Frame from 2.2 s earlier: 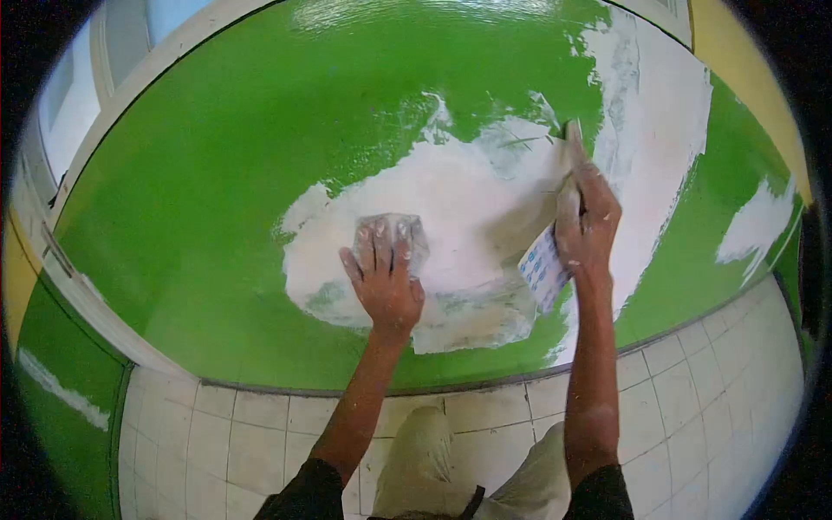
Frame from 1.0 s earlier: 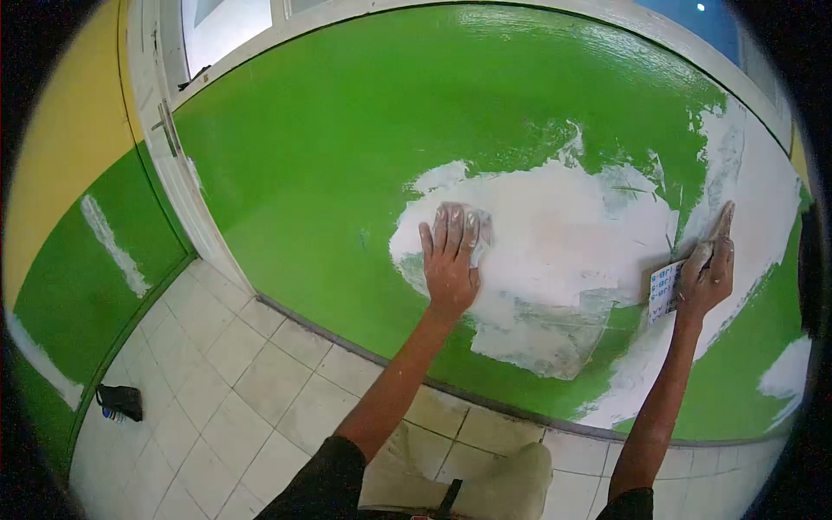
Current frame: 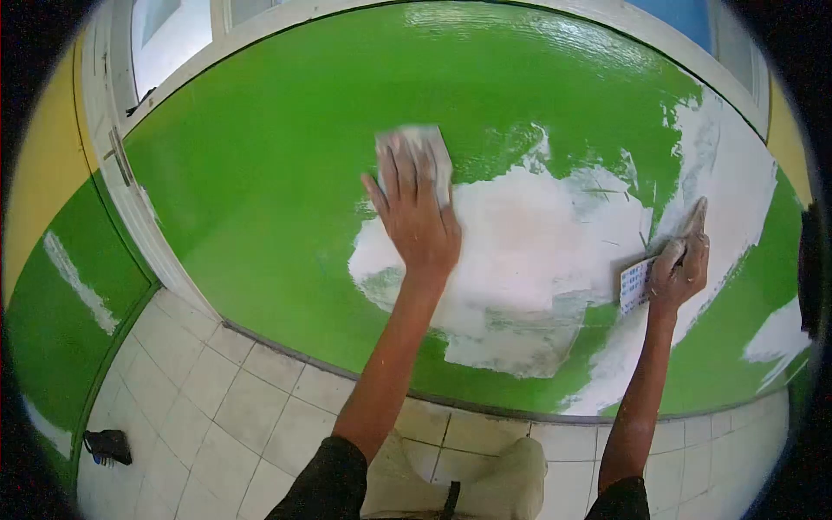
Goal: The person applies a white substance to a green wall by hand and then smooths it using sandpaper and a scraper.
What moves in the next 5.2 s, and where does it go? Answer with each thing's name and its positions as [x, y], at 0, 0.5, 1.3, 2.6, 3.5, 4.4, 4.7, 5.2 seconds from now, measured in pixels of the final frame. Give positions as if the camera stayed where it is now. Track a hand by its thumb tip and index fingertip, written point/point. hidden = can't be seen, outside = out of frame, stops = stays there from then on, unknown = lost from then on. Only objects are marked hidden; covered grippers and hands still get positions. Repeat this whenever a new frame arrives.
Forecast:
worn gray sandpaper piece caked with white putty: [415, 160] [420, 237] [374, 245] [351, 289] [370, 240] [393, 197] [341, 268] [385, 235]
left hand: [447, 198]/[425, 157] [436, 236]/[418, 200] [400, 245]/[380, 214] [377, 281]/[348, 271] [399, 247]/[370, 227] [410, 222]/[384, 198] [377, 261]/[351, 247] [421, 250]/[391, 230]

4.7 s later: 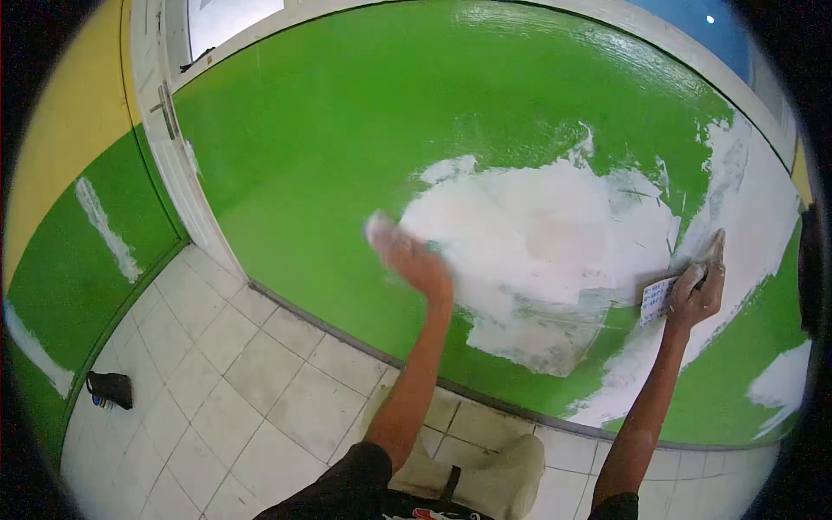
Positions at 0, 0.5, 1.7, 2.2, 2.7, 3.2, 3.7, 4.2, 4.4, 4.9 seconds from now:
worn gray sandpaper piece caked with white putty: [383, 235] [432, 208] [471, 182] [526, 244] [527, 294] [516, 279] [537, 187] [511, 142] [531, 259] [487, 277]
sandpaper sheet with blue printed lettering: [658, 299] [660, 302] [660, 303] [660, 303] [660, 305] [661, 305] [661, 305] [662, 306] [664, 323] [602, 371]
left hand: [420, 234]/[396, 217] [464, 228]/[439, 205] [507, 212]/[486, 178] [539, 275]/[532, 241] [548, 295]/[543, 263] [536, 280]/[525, 248] [561, 213]/[554, 173] [537, 200]/[540, 157] [519, 269]/[539, 243] [489, 278]/[497, 253]
right hand: [705, 266]/[720, 237] [704, 269]/[720, 240] [705, 272]/[718, 244] [704, 273]/[720, 242] [707, 272]/[719, 245] [705, 275]/[722, 244] [705, 274]/[722, 243] [707, 274]/[721, 245] [710, 287]/[723, 258] [650, 331]/[659, 303]

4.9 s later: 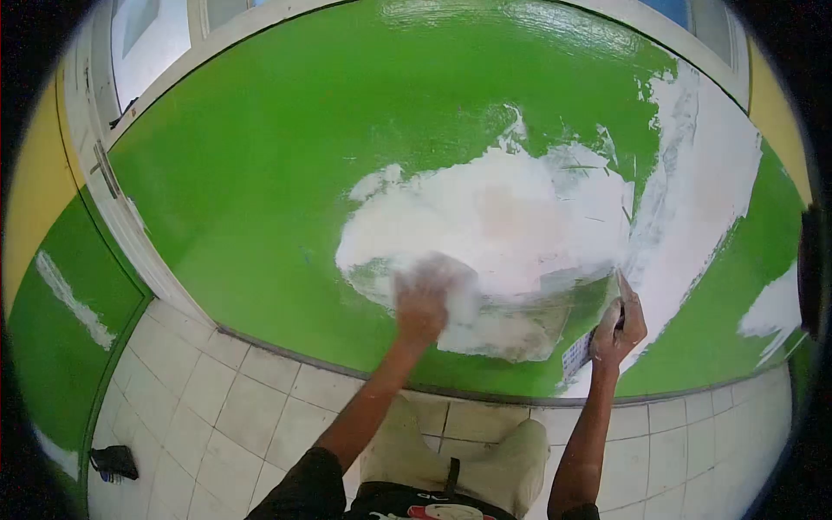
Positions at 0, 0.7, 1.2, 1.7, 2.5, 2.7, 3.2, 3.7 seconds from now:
worn gray sandpaper piece caked with white putty: [441, 282] [516, 237] [482, 278] [437, 246] [444, 375] [461, 381] [467, 374] [642, 380]
sandpaper sheet with blue printed lettering: [580, 354] [535, 338] [541, 343] [540, 343] [485, 404] [473, 411] [476, 404] [525, 397]
left hand: [444, 282]/[446, 256] [495, 265]/[514, 229] [476, 293]/[488, 263] [445, 256]/[433, 226] [428, 359]/[444, 346] [444, 370]/[459, 360] [450, 367]/[455, 364] [524, 382]/[525, 380]
right hand: [623, 303]/[626, 273] [552, 277]/[604, 246] [557, 283]/[601, 249] [559, 284]/[600, 250] [495, 353]/[503, 341] [484, 354]/[492, 339] [514, 381]/[521, 372] [626, 405]/[630, 401]

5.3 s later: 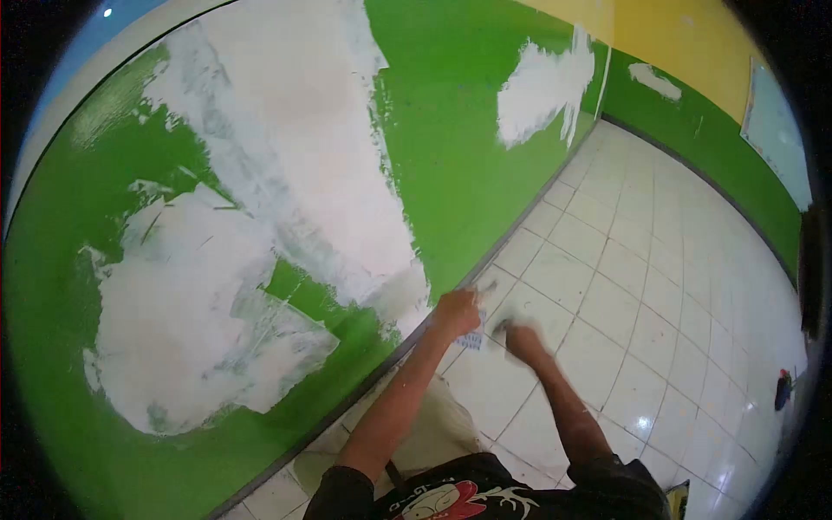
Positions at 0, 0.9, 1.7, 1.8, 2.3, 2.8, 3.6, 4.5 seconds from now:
worn gray sandpaper piece caked with white putty: [507, 331] [278, 397] [160, 338] [143, 313] [114, 295] [93, 294] [92, 319] [294, 349]
sandpaper sheet with blue printed lettering: [472, 330] [286, 432] [218, 455] [160, 458] [73, 383] [74, 380] [84, 387] [96, 409]
left hand: [472, 307]/[474, 294] [280, 413]/[269, 396] [190, 434]/[190, 430] [152, 431]/[132, 421] [70, 374]/[44, 343] [74, 368]/[44, 339] [78, 371]/[50, 345] [87, 387]/[59, 369]
right hand: [514, 332]/[516, 332] [278, 413]/[269, 393] [163, 357]/[142, 327] [155, 350]/[127, 320] [128, 332]/[100, 300] [121, 323]/[84, 310] [124, 347]/[90, 341] [293, 367]/[284, 343]

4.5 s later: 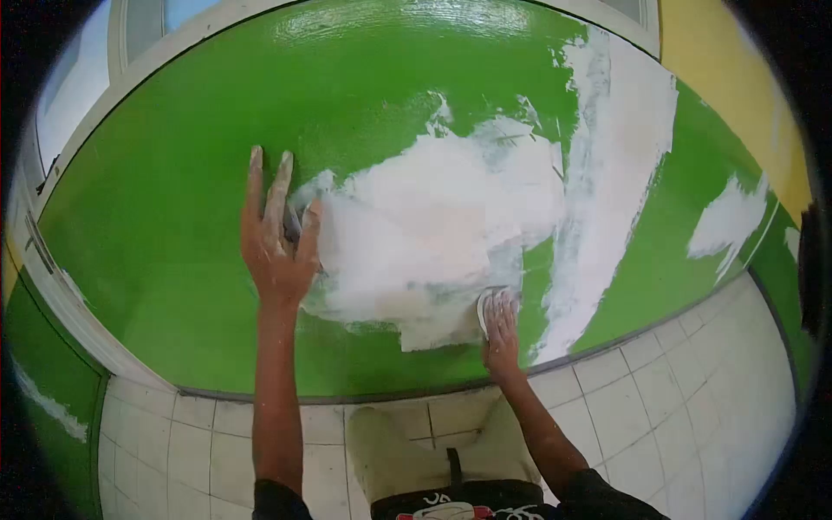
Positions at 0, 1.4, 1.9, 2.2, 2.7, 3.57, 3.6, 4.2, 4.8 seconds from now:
worn gray sandpaper piece caked with white putty: [497, 312] [572, 409] hidden hidden hidden hidden hidden hidden [547, 440]
sandpaper sheet with blue printed lettering: [302, 227] [491, 350] [485, 337] [535, 205] [436, 183] [409, 198] [437, 181] [448, 156] [434, 165]
left hand: [310, 200]/[290, 156] [472, 347]/[469, 350] [481, 351]/[473, 335] [380, 307]/[372, 279] [284, 307]/[282, 292] [306, 247]/[290, 224] [303, 251]/[288, 227] [330, 210]/[296, 175] [358, 250]/[318, 219]
right hand: [484, 327]/[490, 303] [584, 395]/[598, 388] [484, 349]/[494, 311] [532, 243]/[525, 198] [460, 201]/[430, 168] [444, 207]/[419, 174] [455, 201]/[434, 166] [453, 178]/[456, 135] [445, 186]/[444, 143]

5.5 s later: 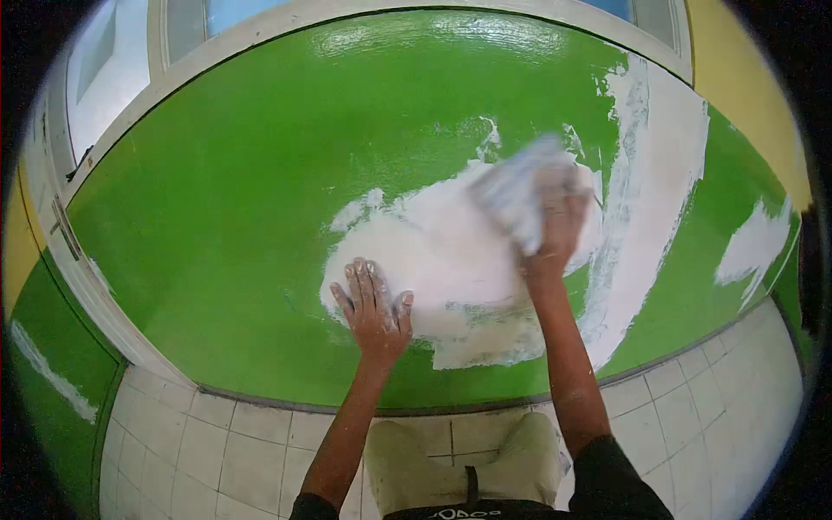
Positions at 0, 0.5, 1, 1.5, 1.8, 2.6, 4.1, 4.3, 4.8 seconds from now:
sandpaper sheet with blue printed lettering: [524, 192] [475, 254] [561, 201] [553, 182] [526, 250] [552, 231] [508, 200] [418, 212] [491, 197]
left hand: [407, 293]/[370, 264] [428, 267]/[395, 231] [453, 262]/[419, 222] [459, 265]/[429, 226] [460, 263]/[431, 224] [466, 258]/[443, 219] [449, 248]/[389, 204] [450, 255]/[390, 209] unknown
right hand: [522, 216]/[539, 174] [500, 262]/[486, 233] [561, 219]/[588, 188] [552, 201]/[573, 162] [533, 255]/[536, 222] [558, 240]/[568, 213] [517, 203]/[528, 165] [449, 222]/[435, 187] [510, 216]/[510, 172]

